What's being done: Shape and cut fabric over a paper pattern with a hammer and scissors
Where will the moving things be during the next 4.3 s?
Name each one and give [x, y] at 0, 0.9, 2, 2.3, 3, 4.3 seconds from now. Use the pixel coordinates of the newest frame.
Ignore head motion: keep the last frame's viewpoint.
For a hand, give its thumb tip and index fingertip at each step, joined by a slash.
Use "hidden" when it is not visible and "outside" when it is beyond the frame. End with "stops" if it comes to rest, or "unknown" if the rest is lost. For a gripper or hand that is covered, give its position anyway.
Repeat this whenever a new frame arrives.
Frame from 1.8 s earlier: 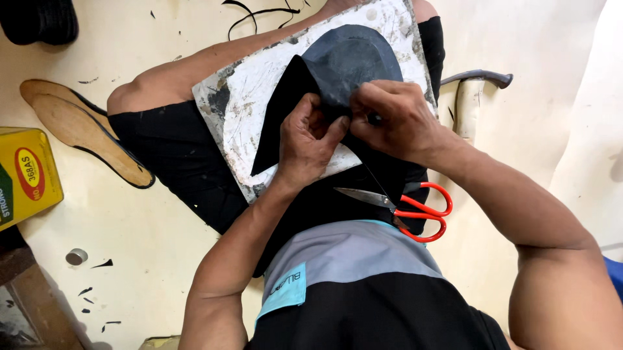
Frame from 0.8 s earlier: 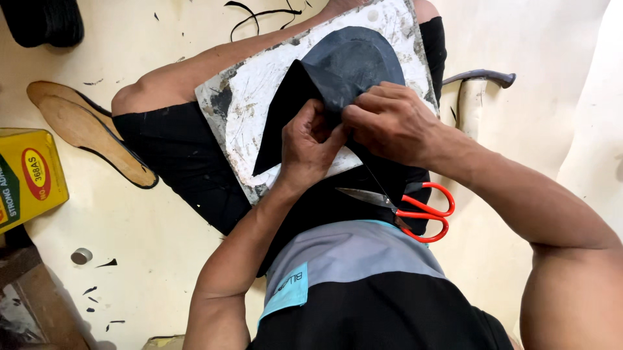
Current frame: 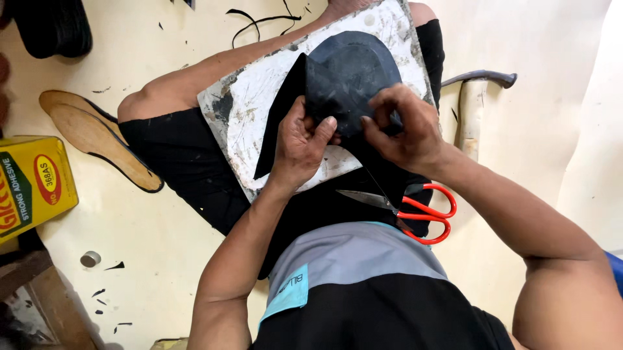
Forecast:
left hand: [333, 118]/[328, 109] [337, 120]/[327, 110] [333, 119]/[325, 113] [332, 119]/[326, 113] [352, 143]/[351, 118] [330, 126]/[310, 77]
right hand: [363, 119]/[369, 98] [347, 111]/[346, 79] [346, 130]/[340, 118] [350, 132]/[345, 117] [406, 83]/[422, 61] [303, 128]/[302, 57]

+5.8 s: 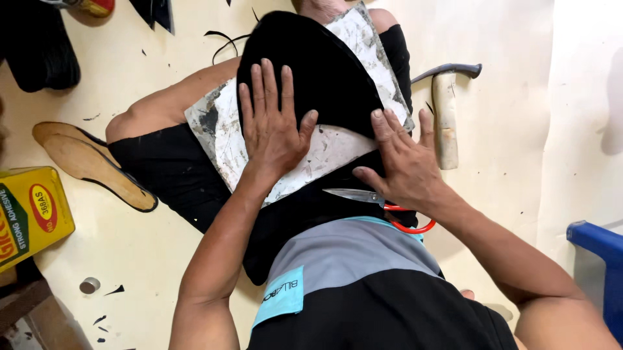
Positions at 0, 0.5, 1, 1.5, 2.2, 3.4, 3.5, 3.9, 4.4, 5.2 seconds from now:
black leather shoe upper with lining: [310, 78] [316, 94] [315, 96] [294, 104] [295, 101] [264, 62] [281, 59] [306, 77] [300, 63] [296, 68]
wooden-handled cobbler's hammer: [446, 105] [446, 105] [446, 105] [446, 105] [446, 105] [446, 105] [446, 105] [446, 105] [496, 67] [370, 98]
left hand: [317, 109]/[287, 66] [329, 132]/[307, 83] [341, 121]/[314, 68] [245, 143]/[211, 112] [286, 180]/[243, 139] [251, 124]/[226, 99] [199, 132]/[180, 99] [273, 125]/[267, 110] [266, 96]/[252, 64] [266, 98]/[251, 66]
right hand: [352, 166]/[372, 112] [311, 132]/[307, 66] [316, 98]/[316, 47] [314, 99]/[315, 46] [290, 114]/[292, 51] [337, 111]/[345, 58] [348, 94]/[348, 33] [439, 78]/[455, 53] [480, 83]/[483, 63] [377, 111]/[359, 79]

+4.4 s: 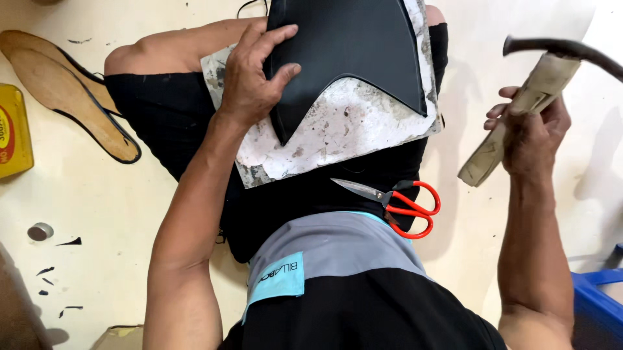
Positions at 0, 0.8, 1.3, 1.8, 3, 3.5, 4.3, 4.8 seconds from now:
black leather shoe upper with lining: [346, 41] [340, 45] [349, 45] [358, 44] [346, 59] [342, 52] [269, 70] [274, 90]
wooden-handled cobbler's hammer: [531, 97] [406, 97] [458, 133] [471, 123] [334, 151] [328, 164] [479, 102] [478, 118]
left hand: [298, 67]/[294, 28] [297, 70]/[293, 29] [303, 62]/[297, 26] [312, 75]/[305, 24] [316, 75]/[300, 32] [304, 74]/[299, 28] [209, 103]/[194, 55] [186, 128]/[192, 60]
right hand: [511, 109]/[519, 90] [411, 112]/[404, 75] [458, 148]/[455, 116] [456, 147]/[479, 119] [334, 161]/[324, 138] [325, 168]/[315, 147] [470, 116]/[492, 82] [376, 141]/[380, 110]

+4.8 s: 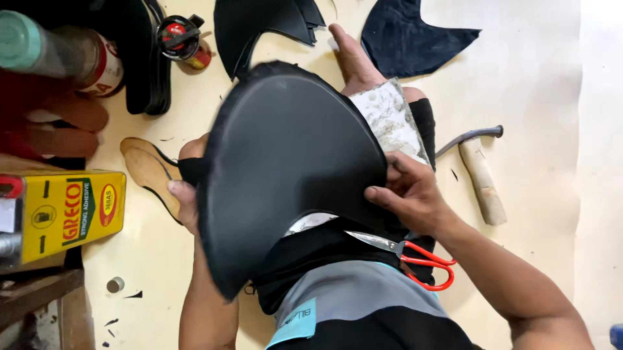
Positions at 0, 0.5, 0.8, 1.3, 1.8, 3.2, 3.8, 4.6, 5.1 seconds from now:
black leather shoe upper with lining: [287, 160] [238, 136] [248, 146] [258, 175] [258, 185] [256, 191] [246, 188] [255, 201] [268, 207]
red-handled scissors: [401, 251] [398, 252] [421, 259] [362, 195] [349, 193] [350, 191] [368, 208] [365, 215] [353, 208]
left hand: [225, 189]/[233, 146] [243, 156]/[246, 143] [255, 168]/[255, 153] [259, 203]/[257, 174] [259, 212]/[255, 181] [234, 207]/[233, 179] [224, 202]/[217, 166] [228, 211]/[217, 164] [243, 219]/[234, 163]
right hand: [374, 193]/[373, 169] [397, 263]/[407, 247] [437, 289]/[442, 276] [358, 217]/[347, 208] [345, 204]/[342, 209] [347, 202]/[351, 206] [362, 218]/[376, 224] [356, 225]/[373, 229] [342, 219]/[354, 213]

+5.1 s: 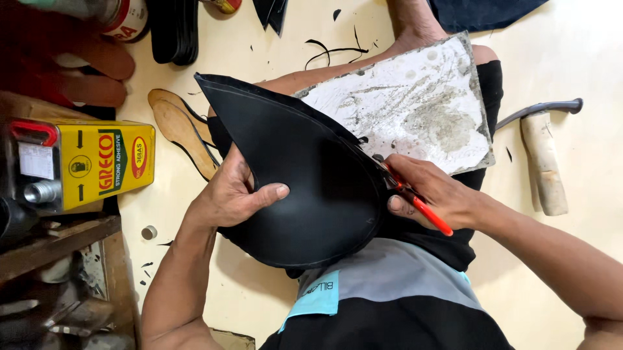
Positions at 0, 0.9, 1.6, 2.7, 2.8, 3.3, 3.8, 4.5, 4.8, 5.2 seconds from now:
black leather shoe upper with lining: [304, 177] [313, 193] [317, 203] [330, 187] [314, 142] [274, 59] [246, 69] [217, 40] [270, 48] outside
red-handled scissors: [396, 184] [391, 183] [388, 180] [405, 155] [437, 156] [402, 193] [387, 185] [423, 227] stops
left hand: [277, 187]/[269, 124] [291, 200]/[291, 128] [300, 210]/[307, 138] [298, 191]/[309, 156] [280, 157]/[276, 123] [289, 98]/[302, 92] [262, 107]/[292, 91] [216, 75]/[195, 62] [259, 85]/[245, 89] [246, 61]/[237, 44]
right hand: [385, 197]/[397, 190] [380, 197]/[394, 192] [377, 192]/[386, 185] [396, 172]/[402, 184] [425, 172]/[419, 186] [403, 215]/[382, 212] [377, 208]/[370, 203] [424, 241]/[432, 221] [422, 201]/[432, 184] [377, 5]/outside

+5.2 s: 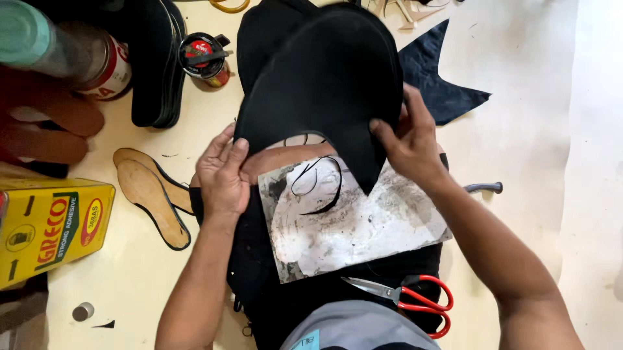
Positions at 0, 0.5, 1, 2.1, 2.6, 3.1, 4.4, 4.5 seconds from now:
black leather shoe upper with lining: [321, 87] [276, 56] stops
dark suede-like shoe upper piece: [431, 86] [415, 79] [456, 59] [299, 308] [281, 337] [266, 331] [150, 283] [162, 283]
thin curled black trimming strip: [329, 185] [329, 185] [329, 185] [329, 185] [329, 185] [329, 185] [334, 173] hidden
left hand: [246, 143]/[237, 126] [245, 94]/[216, 78] [293, 123]/[282, 97] [287, 252]/[291, 215] [268, 272]/[276, 230] [251, 273]/[259, 228] [91, 303]/[71, 253] [97, 294]/[82, 249]
right hand: [371, 118]/[383, 84] [426, 89]/[445, 71] [464, 77]/[469, 63] [291, 243]/[290, 178] [277, 251]/[279, 224] [269, 239]/[272, 232] [316, 237]/[296, 206] [334, 163]/[335, 127]

